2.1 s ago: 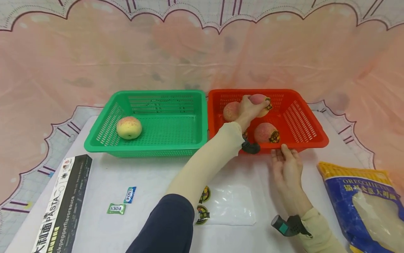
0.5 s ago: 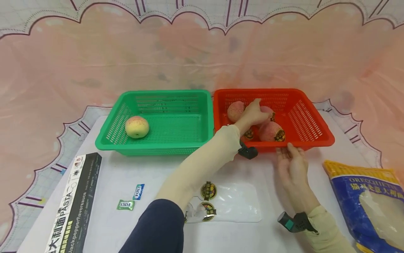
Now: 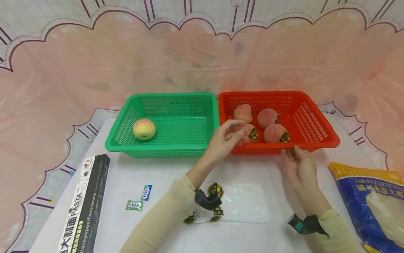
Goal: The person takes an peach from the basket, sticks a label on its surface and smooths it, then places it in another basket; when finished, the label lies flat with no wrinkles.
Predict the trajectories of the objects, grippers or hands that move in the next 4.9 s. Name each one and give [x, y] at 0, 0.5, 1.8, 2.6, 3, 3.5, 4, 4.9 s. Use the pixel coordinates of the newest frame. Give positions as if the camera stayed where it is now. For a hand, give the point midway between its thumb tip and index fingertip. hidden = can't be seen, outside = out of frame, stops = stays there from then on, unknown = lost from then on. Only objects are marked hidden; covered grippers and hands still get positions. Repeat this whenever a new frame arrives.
yellow-pink peach: [144, 129] [144, 129] [144, 129] [144, 129] [144, 129] [144, 126] [144, 117] [185, 117]
left hand: [240, 127] [164, 154] [143, 146] stops
right hand: [290, 145] [264, 151] [181, 105] [149, 116] [145, 120] [143, 120] [144, 111] [187, 111]

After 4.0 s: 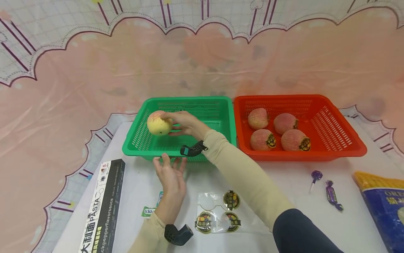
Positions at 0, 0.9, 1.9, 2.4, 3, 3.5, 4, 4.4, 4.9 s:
yellow-pink peach: [160, 123] [202, 124] [243, 156] [247, 175] [249, 171] stops
clear plastic label sheet: [237, 214] [237, 214] [237, 214] [237, 214] [237, 214] [237, 214] [243, 214] [244, 215] [247, 217]
left hand: [160, 153] [159, 153] [160, 154] [161, 153] [215, 180] [214, 195] [218, 195] [219, 195] [222, 198]
right hand: [159, 117] [204, 118] [246, 151] [248, 170] [247, 169] [248, 171] [255, 171] [241, 191] [232, 197]

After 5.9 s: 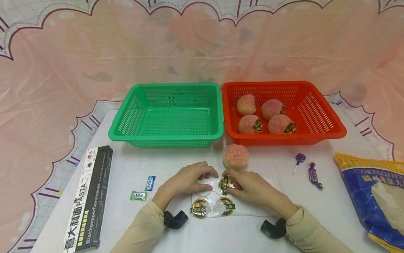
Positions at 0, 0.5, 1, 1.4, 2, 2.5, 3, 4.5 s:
round black and gold label: [226, 185] [230, 185] [228, 175] [230, 167] [236, 159] stops
left hand: [211, 183] [212, 182] [216, 177] [218, 167] [226, 154] [226, 151] [230, 150] [226, 150]
right hand: [221, 184] [225, 179] [229, 174] [234, 166] [240, 156] [241, 155] [237, 150] [237, 149]

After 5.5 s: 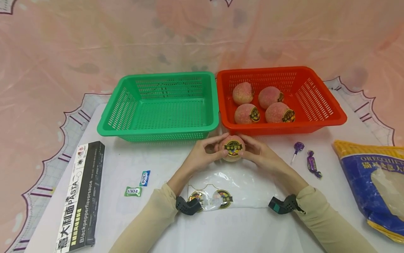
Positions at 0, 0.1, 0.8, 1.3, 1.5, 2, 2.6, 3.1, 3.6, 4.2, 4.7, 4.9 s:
yellow-pink peach: [232, 148] [233, 148] [232, 148] [232, 148] [232, 149] [229, 149] [242, 146] [261, 100] [284, 89] [291, 88] [304, 95] [303, 96]
round black and gold label: [233, 148] [233, 148] [234, 147] [233, 148] [233, 149] [230, 150] [242, 149] [260, 98] [285, 84] [293, 84] [308, 92] [307, 93]
left hand: [223, 144] [223, 143] [227, 144] [228, 148] [225, 146] [225, 145] [239, 140] [256, 91] [280, 79] [289, 80] [303, 88] [301, 89]
right hand: [234, 144] [234, 144] [232, 143] [233, 144] [232, 146] [252, 136] [295, 125] [289, 126] [283, 127] [275, 131] stops

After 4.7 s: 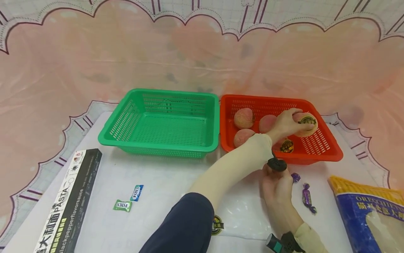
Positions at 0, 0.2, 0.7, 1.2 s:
yellow-pink peach: [304, 124] [303, 125] [301, 131] [298, 139]
round black and gold label: [307, 122] [306, 123] [306, 129] [304, 137]
left hand: [303, 118] [301, 118] [301, 127] [298, 139]
right hand: [274, 159] [273, 159] [263, 158] [262, 159]

